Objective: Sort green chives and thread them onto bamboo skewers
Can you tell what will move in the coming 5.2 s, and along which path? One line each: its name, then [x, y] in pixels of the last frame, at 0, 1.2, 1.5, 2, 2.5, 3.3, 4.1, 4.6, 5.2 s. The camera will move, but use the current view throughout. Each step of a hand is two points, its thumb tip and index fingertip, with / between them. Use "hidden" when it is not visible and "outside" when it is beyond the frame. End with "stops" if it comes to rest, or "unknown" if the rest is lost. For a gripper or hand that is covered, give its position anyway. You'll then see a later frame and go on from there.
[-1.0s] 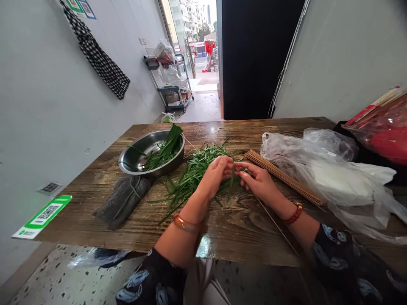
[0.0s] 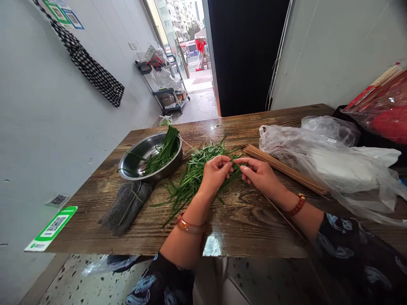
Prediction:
single bamboo skewer: [270, 201] [270, 201] [270, 202] [272, 204] [269, 205] [273, 204] [276, 207] stops
loose pile of green chives: [196, 172] [196, 172] [196, 172] [196, 172] [196, 172] [211, 171] [218, 169] stops
left hand: [234, 163]/[231, 164] [232, 164]/[233, 164] [231, 165]/[235, 164] [232, 167]/[235, 168] [230, 165]/[234, 165] [211, 167]/[201, 157] [215, 159]/[214, 143] [217, 166]/[215, 160] [206, 152]/[207, 148]
right hand: [240, 168]/[233, 163] [239, 169]/[232, 165] [240, 169]/[235, 157] [240, 170]/[237, 162] [239, 171]/[238, 167] [238, 170]/[237, 169] [239, 169]/[237, 168] [242, 164]/[241, 163] [243, 164]/[241, 163]

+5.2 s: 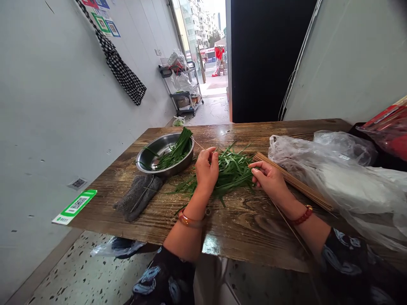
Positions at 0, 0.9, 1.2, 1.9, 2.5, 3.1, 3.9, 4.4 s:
single bamboo skewer: [281, 213] [275, 217] [277, 217] [271, 217] [274, 221] [295, 223] hidden hidden
loose pile of green chives: [226, 171] [225, 173] [227, 175] [220, 177] [220, 177] [226, 181] [228, 179] [225, 174]
left hand: [217, 153]/[217, 150] [214, 154]/[217, 151] [224, 168]/[220, 162] [219, 157]/[222, 163] [216, 154]/[221, 155] [226, 158]/[225, 167] [232, 166]/[235, 165] [197, 143]/[198, 139]
right hand: [251, 169]/[249, 168] [242, 183]/[239, 182] [242, 181]/[240, 181] [240, 186]/[239, 184] [244, 186]/[243, 183] [262, 185]/[260, 183] [246, 156]/[246, 157] [258, 147]/[256, 150]

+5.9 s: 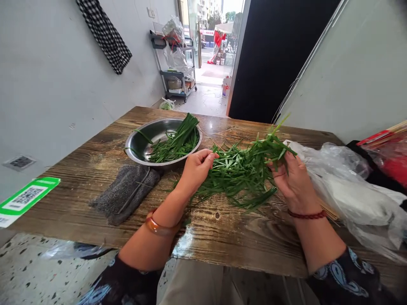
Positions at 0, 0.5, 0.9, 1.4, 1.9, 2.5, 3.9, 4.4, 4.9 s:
loose pile of green chives: [242, 168] [239, 169] [239, 169] [236, 169] [241, 169] [235, 170] [226, 174] [224, 180] [224, 180]
small bunch of green chives: hidden hidden hidden hidden hidden hidden [203, 152] [210, 154] [211, 165]
left hand: [217, 154]/[219, 159] [217, 155]/[219, 161] [216, 153]/[218, 159] [218, 156]/[220, 161] [220, 155]/[221, 160] [217, 153]/[219, 158] [210, 149]/[212, 154] [214, 153]/[218, 158] [218, 157]/[220, 162]
right hand: [281, 151]/[276, 151] [280, 151]/[272, 148] [268, 157]/[269, 145] [257, 162]/[255, 164] [270, 157]/[263, 160] [253, 162]/[252, 162] [241, 174]/[238, 176] [238, 165]/[234, 166] [228, 169]/[224, 167]

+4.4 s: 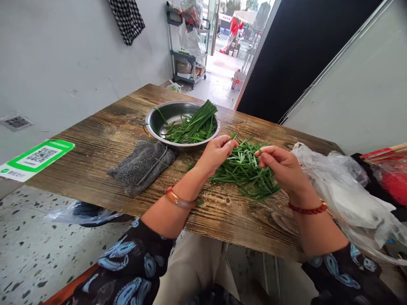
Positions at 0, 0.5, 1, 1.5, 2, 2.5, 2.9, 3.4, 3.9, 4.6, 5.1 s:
loose pile of green chives: [245, 165] [245, 165] [245, 165] [245, 165] [245, 165] [245, 165] [245, 165] [245, 165] [252, 155] [258, 159] [270, 158]
small bunch of green chives: [231, 142] [231, 153] [234, 148] [215, 131] [223, 141] [238, 148] [241, 154] [227, 141] [215, 130] [222, 136] [231, 147]
left hand: [235, 142]/[238, 147] [241, 145]/[239, 151] [242, 141]/[240, 148] [219, 130]/[223, 134] [232, 140]/[233, 145] [254, 148]/[248, 155] [255, 161]/[250, 157] [236, 139]/[235, 145] [224, 133]/[224, 131] [224, 140]/[226, 134] [245, 148]/[241, 150]
right hand: [259, 156]/[254, 156] [247, 158]/[242, 157] [242, 162]/[236, 160] [230, 177]/[227, 175] [246, 160]/[244, 160] [261, 156]/[261, 154] [254, 157]/[251, 159] [242, 170]/[238, 172] [239, 173]/[237, 169] [254, 154]/[250, 152] [241, 161]/[238, 156]

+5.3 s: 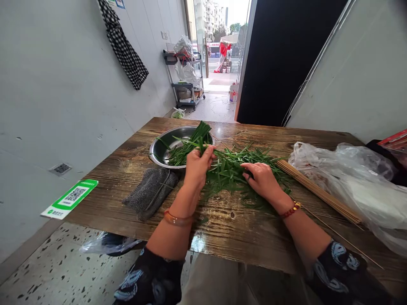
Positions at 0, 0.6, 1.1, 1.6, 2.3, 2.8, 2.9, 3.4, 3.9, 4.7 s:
small bunch of green chives: [203, 151] [207, 152] [230, 161] [225, 158] [226, 161] [217, 157] [217, 157] [233, 167] [227, 161] [235, 167]
left hand: [217, 147]/[217, 150] [220, 149]/[222, 149] [243, 165]/[242, 163] [237, 159]/[237, 158] [238, 161]/[235, 162] [230, 155]/[225, 157] [231, 156]/[225, 158] [249, 170]/[240, 175] [238, 159]/[233, 165] [249, 172]/[242, 174]
right hand: [244, 174]/[240, 168] [240, 172]/[237, 167] [254, 159]/[248, 157] [252, 159]/[248, 165] [239, 171]/[239, 176] [245, 166]/[243, 169] [245, 166]/[243, 169] [246, 165]/[245, 168] [250, 162]/[244, 160] [242, 168]/[244, 168]

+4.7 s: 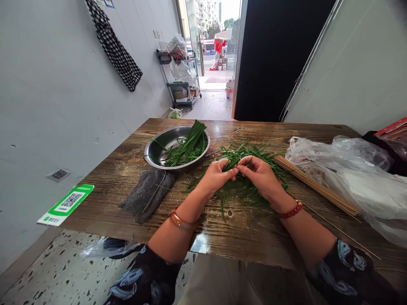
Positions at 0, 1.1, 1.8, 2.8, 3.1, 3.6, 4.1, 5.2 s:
small bunch of green chives: [230, 165] [227, 162] [204, 159] [198, 149] [207, 152] [220, 160] [216, 168] [214, 163]
left hand: [244, 170]/[238, 172] [237, 163]/[234, 164] [206, 143]/[208, 151] [210, 145]/[209, 150] [217, 150]/[216, 153] [234, 160]/[228, 167] [229, 156]/[226, 161] [220, 152]/[221, 158]
right hand: [237, 166]/[239, 166] [263, 149]/[257, 154] [248, 158]/[246, 160] [246, 166]/[241, 167] [239, 193]/[237, 195] [234, 179]/[227, 183] [236, 182]/[228, 187] [258, 158]/[258, 157]

